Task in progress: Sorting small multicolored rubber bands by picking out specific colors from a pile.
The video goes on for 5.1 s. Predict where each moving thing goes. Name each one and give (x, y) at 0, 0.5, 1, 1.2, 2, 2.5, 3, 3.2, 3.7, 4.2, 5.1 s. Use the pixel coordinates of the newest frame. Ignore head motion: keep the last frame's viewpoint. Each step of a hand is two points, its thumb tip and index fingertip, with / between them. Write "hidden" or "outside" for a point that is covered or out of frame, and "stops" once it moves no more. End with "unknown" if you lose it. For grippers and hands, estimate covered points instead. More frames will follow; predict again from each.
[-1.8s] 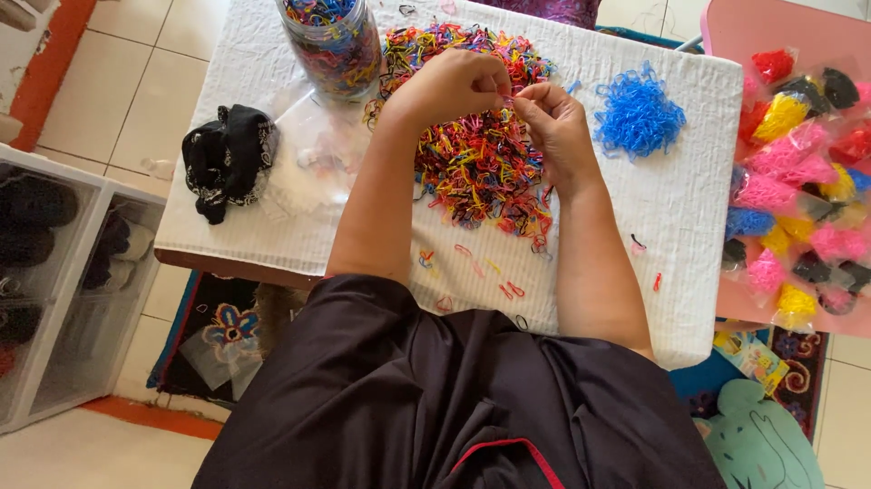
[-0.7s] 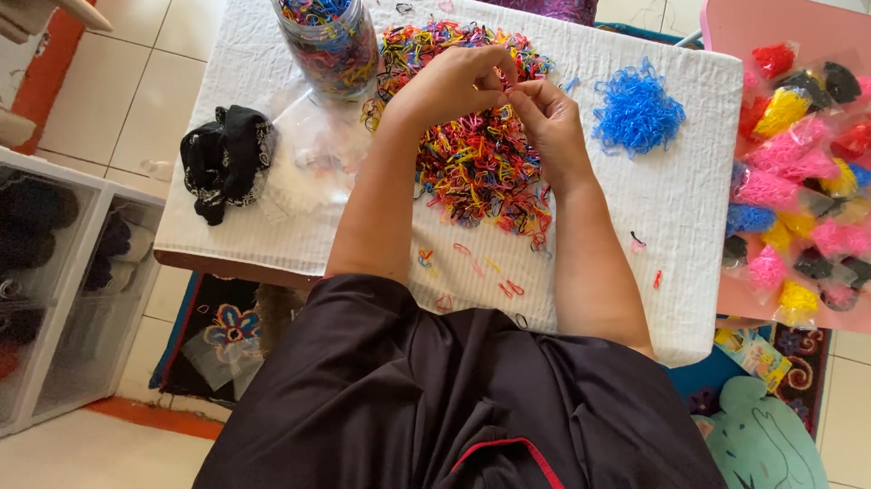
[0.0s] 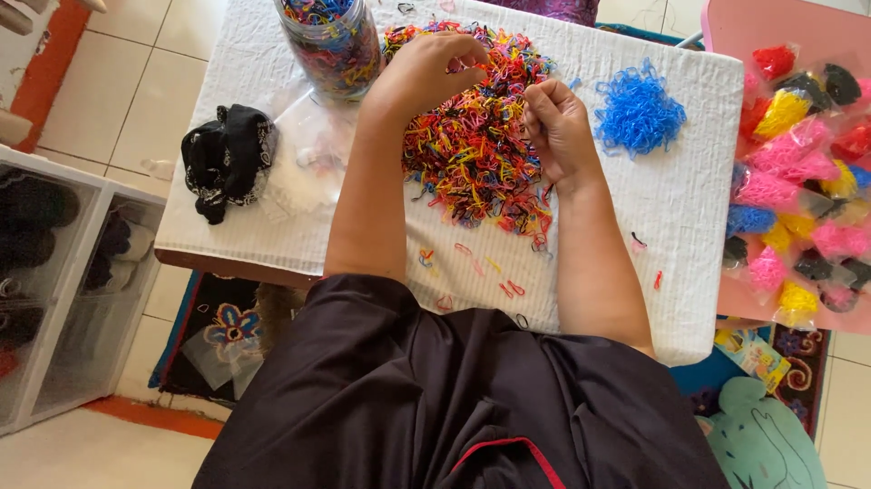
pile of multicolored rubber bands: (474, 136) (474, 136) (474, 136) (474, 136) (474, 136) (475, 116) (461, 134) (454, 144) (461, 136) stops
small blue rubber band: (528, 92) (649, 78) (651, 87) (639, 100) hidden hidden hidden hidden hidden hidden hidden
left hand: (480, 72)/(482, 64) (474, 77)/(466, 82) (475, 72)/(466, 84) (478, 75)/(471, 84) (465, 76)/(458, 78) (461, 63)/(460, 60) (466, 41)/(466, 44) (467, 27)/(472, 28) (451, 34)/(467, 33) (345, 53)/(413, 31) (454, 95)/(454, 87)
right hand: (528, 90)/(535, 98) (652, 77)/(648, 91) (655, 90)/(652, 82) (639, 99)/(640, 93) (522, 116)/(522, 104) (446, 157)/(441, 111) (476, 83)/(475, 59) (463, 90)/(459, 75) (512, 71)/(484, 64) (466, 125)/(469, 115) (459, 108)/(463, 106)

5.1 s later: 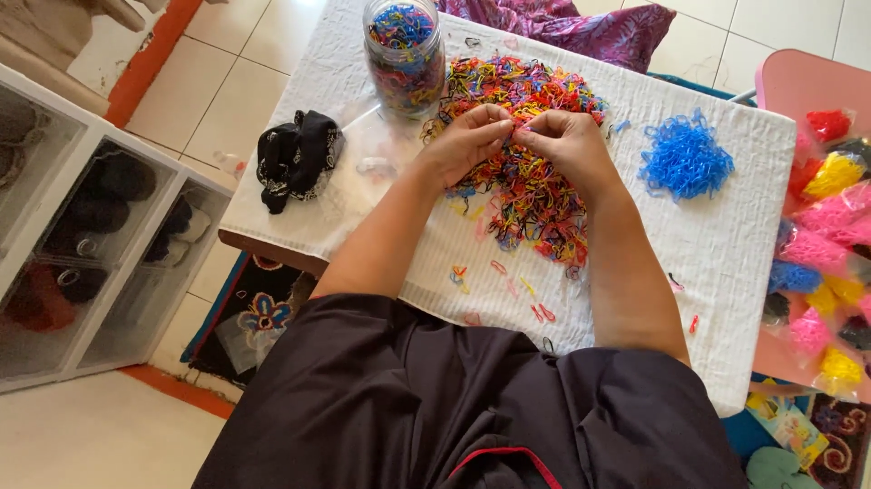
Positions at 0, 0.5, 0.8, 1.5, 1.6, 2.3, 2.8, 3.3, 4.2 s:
left hand: (510, 125)/(510, 118) (495, 111)/(492, 112) (497, 111)/(510, 107) (489, 100)/(522, 103) (503, 115)/(524, 116) (508, 117)/(529, 102) (482, 96)/(520, 136) (474, 97)/(509, 110) (482, 99)/(517, 110)
right hand: (513, 137)/(517, 135) (530, 121)/(520, 115) (542, 121)/(536, 106) (518, 136)/(515, 135) (513, 135)/(515, 128) (528, 125)/(525, 121) (505, 145)/(487, 128) (508, 171)/(507, 153) (530, 130)/(519, 123)

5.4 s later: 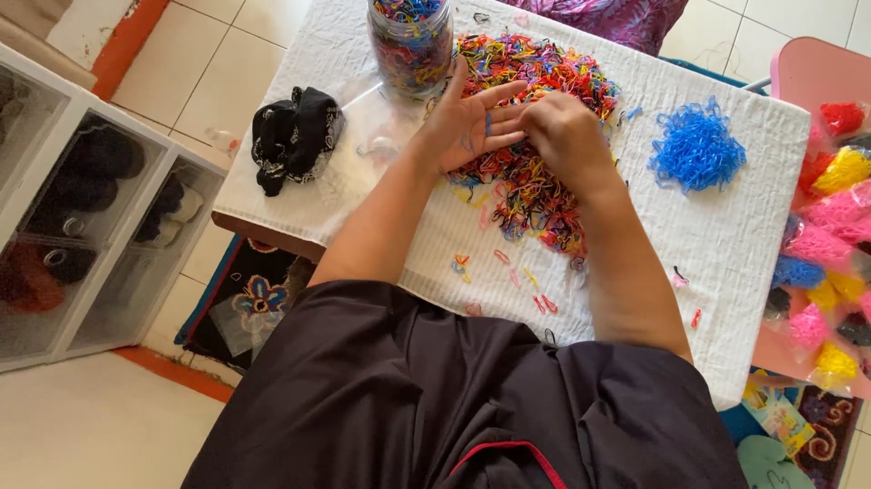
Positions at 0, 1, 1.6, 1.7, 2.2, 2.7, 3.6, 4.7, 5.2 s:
small bunch of blue rubber bands: (476, 133) (479, 132) (464, 109) (465, 109) (477, 119) (470, 108) stops
left hand: (459, 60)/(529, 85) (467, 61)/(532, 83) (448, 54)/(499, 64) (451, 55)/(499, 66) (486, 78)/(519, 84) (466, 63)/(506, 72) (477, 70)/(511, 76) (476, 68)/(509, 77) (477, 74)/(504, 78)
right hand: (524, 120)/(525, 123) (527, 119)/(525, 117) (521, 110)/(524, 108) (499, 128)/(508, 119) (522, 113)/(525, 114) (518, 114)/(522, 111) (530, 117)/(527, 113) (531, 108)/(535, 101) (518, 113)/(525, 94)

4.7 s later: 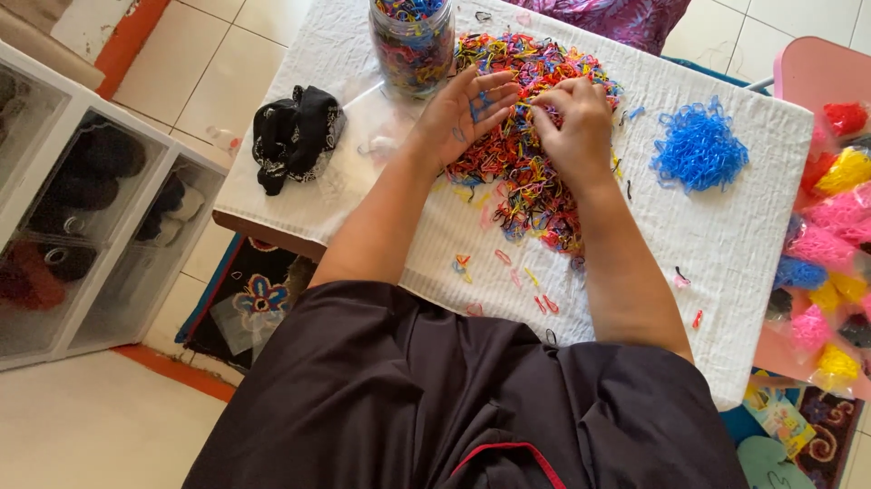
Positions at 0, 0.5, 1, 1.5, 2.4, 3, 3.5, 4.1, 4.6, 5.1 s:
small bunch of blue rubber bands: (478, 106) (475, 106) (477, 109) (481, 117) (479, 107) (481, 127) (483, 127) (481, 123) (488, 124) (482, 116)
left hand: (477, 67)/(510, 76) (478, 73)/(505, 78) (478, 74)/(505, 78) (502, 90)/(516, 85) (490, 79)/(496, 88) (510, 100)/(509, 99) (512, 106)/(506, 107) (505, 101)/(507, 92) (508, 99)/(514, 103) (479, 73)/(506, 90)
right hand: (532, 107)/(536, 101) (519, 113)/(526, 94) (519, 111)/(525, 102) (523, 104)/(524, 104) (520, 121)/(523, 119) (510, 121)/(512, 116) (514, 122)/(516, 116) (525, 113)/(526, 112) (508, 111)/(512, 111) (517, 130)/(520, 116)

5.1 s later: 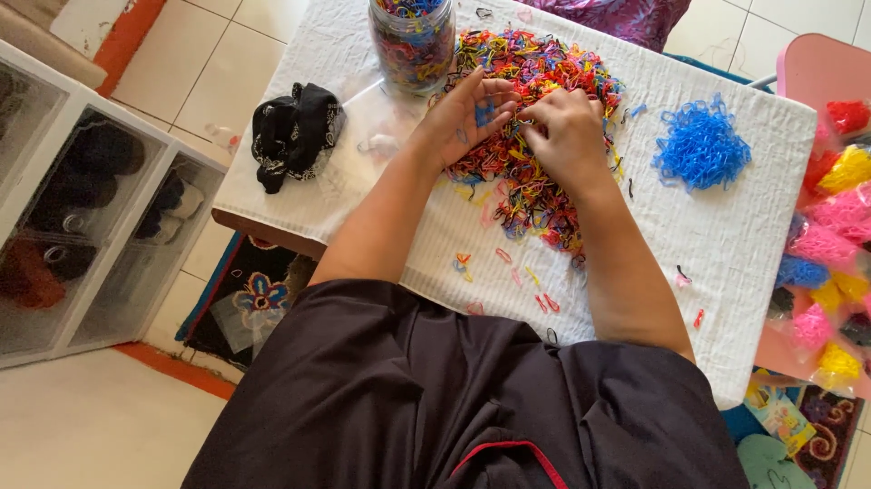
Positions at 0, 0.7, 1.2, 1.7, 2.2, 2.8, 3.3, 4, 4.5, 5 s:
left hand: (481, 70)/(508, 87) (484, 69)/(507, 84) (489, 74)/(507, 85) (511, 104)/(514, 92) (497, 98)/(510, 87) (507, 88)/(512, 86) (516, 104)/(508, 109) (491, 91)/(496, 81) (507, 90)/(507, 88) (519, 109)/(509, 109)
right hand: (519, 127)/(521, 114) (514, 134)/(519, 124) (518, 117)/(519, 114) (517, 120)/(521, 120) (524, 129)/(526, 131) (531, 114)/(531, 108) (515, 114)/(527, 97) (524, 128)/(526, 126) (527, 115)/(523, 109) (518, 113)/(534, 93)

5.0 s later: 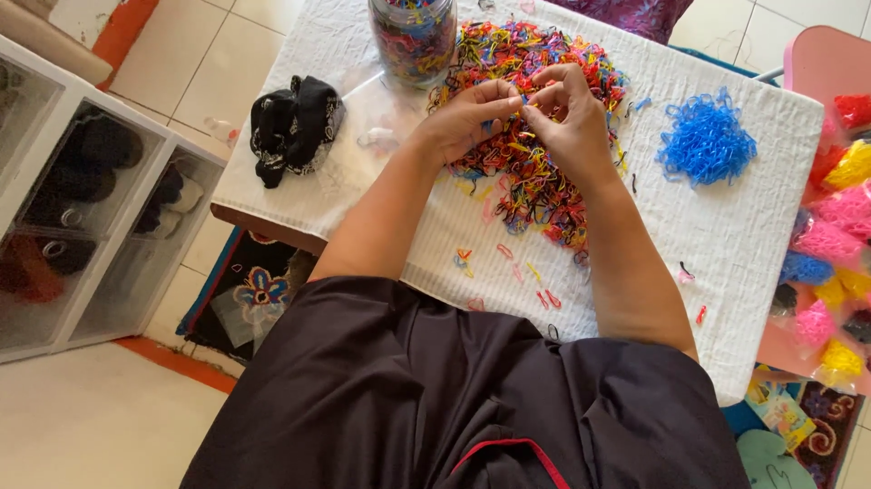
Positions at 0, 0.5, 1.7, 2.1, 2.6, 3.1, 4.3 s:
small bunch of blue rubber bands: (487, 125) (486, 126) (485, 103) (485, 105) (486, 104) (490, 121) (477, 92)
left hand: (521, 103)/(511, 103) (519, 101)/(510, 103) (499, 80)/(503, 80) (500, 81)/(505, 81) (501, 77)/(508, 81) (519, 93)/(515, 96) (491, 66)/(488, 63)
right hand: (520, 108)/(536, 87) (512, 106)/(532, 87) (547, 109)/(544, 100) (544, 107)/(541, 104) (549, 108)/(538, 93) (539, 102)/(532, 91) (480, 167)/(465, 154)

